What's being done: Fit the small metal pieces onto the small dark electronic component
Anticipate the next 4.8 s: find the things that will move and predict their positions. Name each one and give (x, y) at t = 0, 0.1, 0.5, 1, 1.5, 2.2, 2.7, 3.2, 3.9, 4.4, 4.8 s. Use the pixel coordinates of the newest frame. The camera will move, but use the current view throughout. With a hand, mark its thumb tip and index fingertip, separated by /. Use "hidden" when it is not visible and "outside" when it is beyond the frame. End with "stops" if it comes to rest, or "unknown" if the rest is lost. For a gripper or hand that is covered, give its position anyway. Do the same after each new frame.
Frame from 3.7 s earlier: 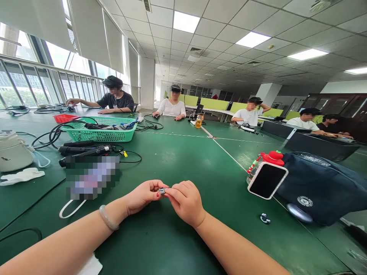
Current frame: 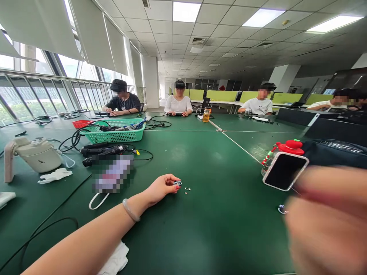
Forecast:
left hand: (182, 188)/(180, 182) (183, 188)/(181, 182) (182, 189)/(181, 184) (182, 191)/(182, 186) (182, 192)/(182, 188) (183, 197)/(182, 192) (182, 196)/(182, 191) (183, 192)/(184, 188) (183, 190)/(184, 187) stops

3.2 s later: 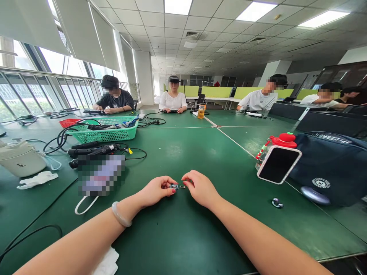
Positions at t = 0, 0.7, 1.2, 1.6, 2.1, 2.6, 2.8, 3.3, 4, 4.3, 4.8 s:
small dark electronic component: (174, 186) (173, 186) (174, 186) (173, 185) (176, 194) stops
left hand: (176, 191)/(177, 187) (176, 189)/(178, 186) (176, 186)/(177, 185) (176, 187)/(178, 184) (173, 183)/(172, 184) (174, 191)/(171, 192) (175, 194)/(171, 193) (175, 195)/(172, 194) (175, 191)/(175, 195) (175, 192)/(176, 197) (174, 191)/(180, 178)
right hand: (185, 183)/(182, 182) (184, 187)/(184, 191) (183, 186)/(183, 190) (176, 191)/(177, 187) (180, 196)/(180, 194) (177, 193)/(176, 190) (177, 195)/(174, 194) (176, 198)/(176, 197) (176, 197)/(176, 195) (176, 197)/(178, 196) (184, 187)/(178, 188)

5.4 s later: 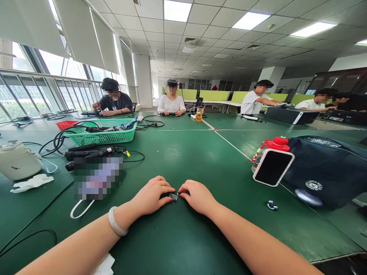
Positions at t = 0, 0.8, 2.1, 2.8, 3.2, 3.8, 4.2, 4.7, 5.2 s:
right hand: (182, 194)/(179, 195) (181, 194)/(183, 196) (181, 190)/(181, 193) (184, 192)/(182, 195) (182, 192)/(180, 197) (182, 195)/(181, 199) (179, 198)/(180, 200) (181, 199)/(181, 201) (190, 181)/(195, 187)

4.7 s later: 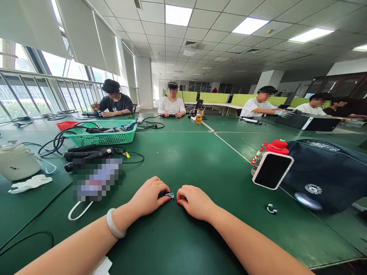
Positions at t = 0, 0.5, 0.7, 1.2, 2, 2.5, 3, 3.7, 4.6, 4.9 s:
right hand: (180, 201)/(180, 203) (189, 183)/(194, 189) (180, 200)/(185, 197) (182, 197)/(178, 200) (187, 192)/(186, 196) (179, 193)/(178, 197) (175, 194)/(174, 197) (176, 198)/(175, 200) (176, 192)/(176, 190) (174, 193)/(176, 191)

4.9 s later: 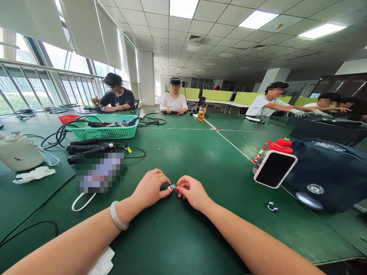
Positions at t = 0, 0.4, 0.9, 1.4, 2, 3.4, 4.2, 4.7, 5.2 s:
small dark electronic component: (172, 186) (173, 185) (172, 185) (172, 186) (173, 183) hidden (142, 168) (172, 185) (168, 181)
left hand: (172, 190)/(170, 187) (173, 189)/(171, 186) (173, 189)/(171, 186) (173, 189)/(172, 186) (172, 185)/(175, 183) (137, 171)/(139, 169) (142, 169)/(141, 171) (174, 185)/(174, 190) (172, 181)/(171, 186)

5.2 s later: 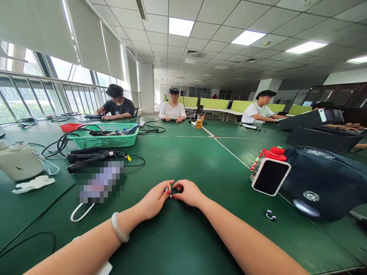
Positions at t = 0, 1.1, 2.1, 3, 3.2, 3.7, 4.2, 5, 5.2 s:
left hand: (171, 189)/(170, 194) (165, 185)/(169, 181) (170, 193)/(175, 183) (169, 191)/(175, 183) (169, 191)/(175, 183) (168, 193)/(175, 183) (169, 195)/(174, 183) (169, 197)/(175, 186) (168, 196)/(175, 186)
right hand: (173, 198)/(174, 190) (175, 191)/(171, 191) (173, 195)/(174, 185) (172, 192)/(172, 188) (173, 191)/(170, 191) (175, 190)/(170, 191) (175, 190)/(171, 191) (171, 195)/(170, 195) (172, 193)/(170, 194)

